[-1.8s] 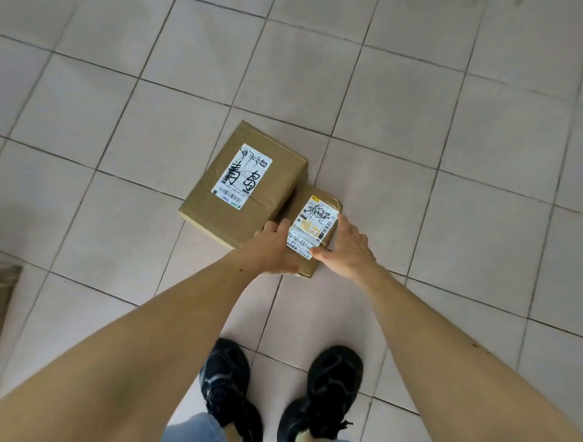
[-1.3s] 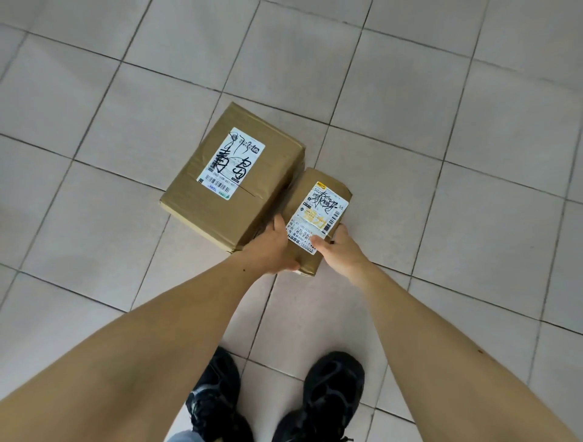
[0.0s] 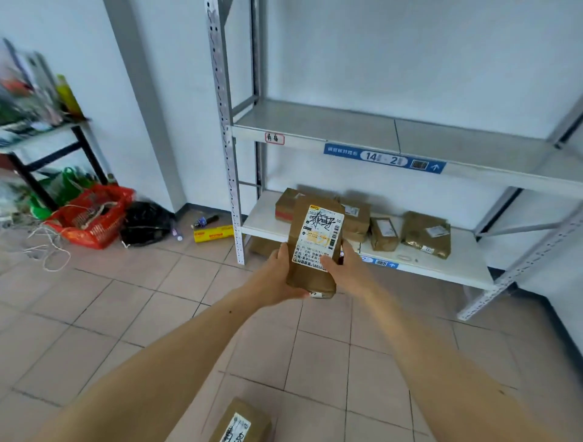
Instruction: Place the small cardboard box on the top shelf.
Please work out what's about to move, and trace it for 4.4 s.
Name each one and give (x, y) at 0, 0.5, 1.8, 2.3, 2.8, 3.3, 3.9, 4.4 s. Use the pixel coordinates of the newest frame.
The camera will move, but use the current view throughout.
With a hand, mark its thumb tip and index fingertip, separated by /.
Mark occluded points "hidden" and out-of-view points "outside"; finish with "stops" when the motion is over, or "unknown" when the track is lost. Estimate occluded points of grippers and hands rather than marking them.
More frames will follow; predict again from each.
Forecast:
small cardboard box with yellow-marked label: (314, 245) (329, 129) outside outside outside outside outside hidden
left hand: (309, 295)/(291, 246) (325, 175)/(302, 130) outside outside outside outside outside (309, 52)/(311, 40)
right hand: (320, 256)/(331, 240) (337, 135)/(343, 124) outside outside outside outside outside (330, 42)/(341, 27)

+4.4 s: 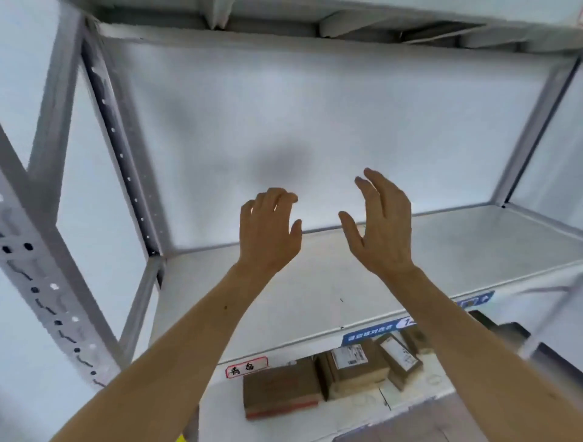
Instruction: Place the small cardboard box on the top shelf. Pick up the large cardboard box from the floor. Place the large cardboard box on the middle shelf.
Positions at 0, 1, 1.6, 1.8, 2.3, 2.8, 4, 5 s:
left hand: (296, 225)/(292, 203) outside outside outside outside unknown
right hand: (346, 210)/(360, 182) outside unknown

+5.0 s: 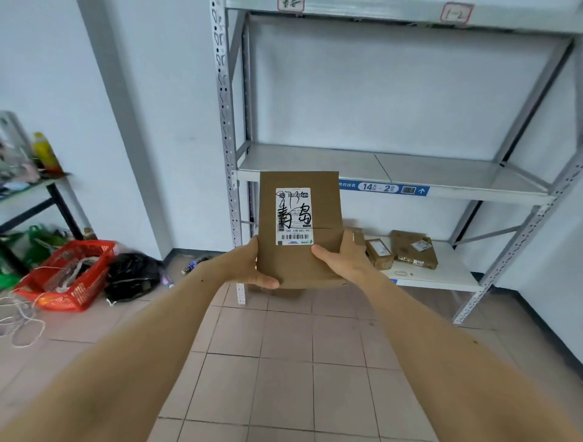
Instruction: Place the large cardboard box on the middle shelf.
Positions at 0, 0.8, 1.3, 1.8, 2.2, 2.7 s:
large cardboard box with white label: (300, 229) (287, 149) (280, 129) (276, 138) stops
left hand: (277, 285)/(270, 240) (270, 175)/(268, 154) (268, 142)/(264, 130) (267, 140)/(262, 136) (266, 139)/(262, 137) (266, 136)/(259, 127)
right hand: (314, 243)/(334, 233) (293, 149)/(308, 149) (285, 126)/(297, 130) (280, 127)/(293, 135) (280, 128)/(293, 135) (285, 122)/(296, 135)

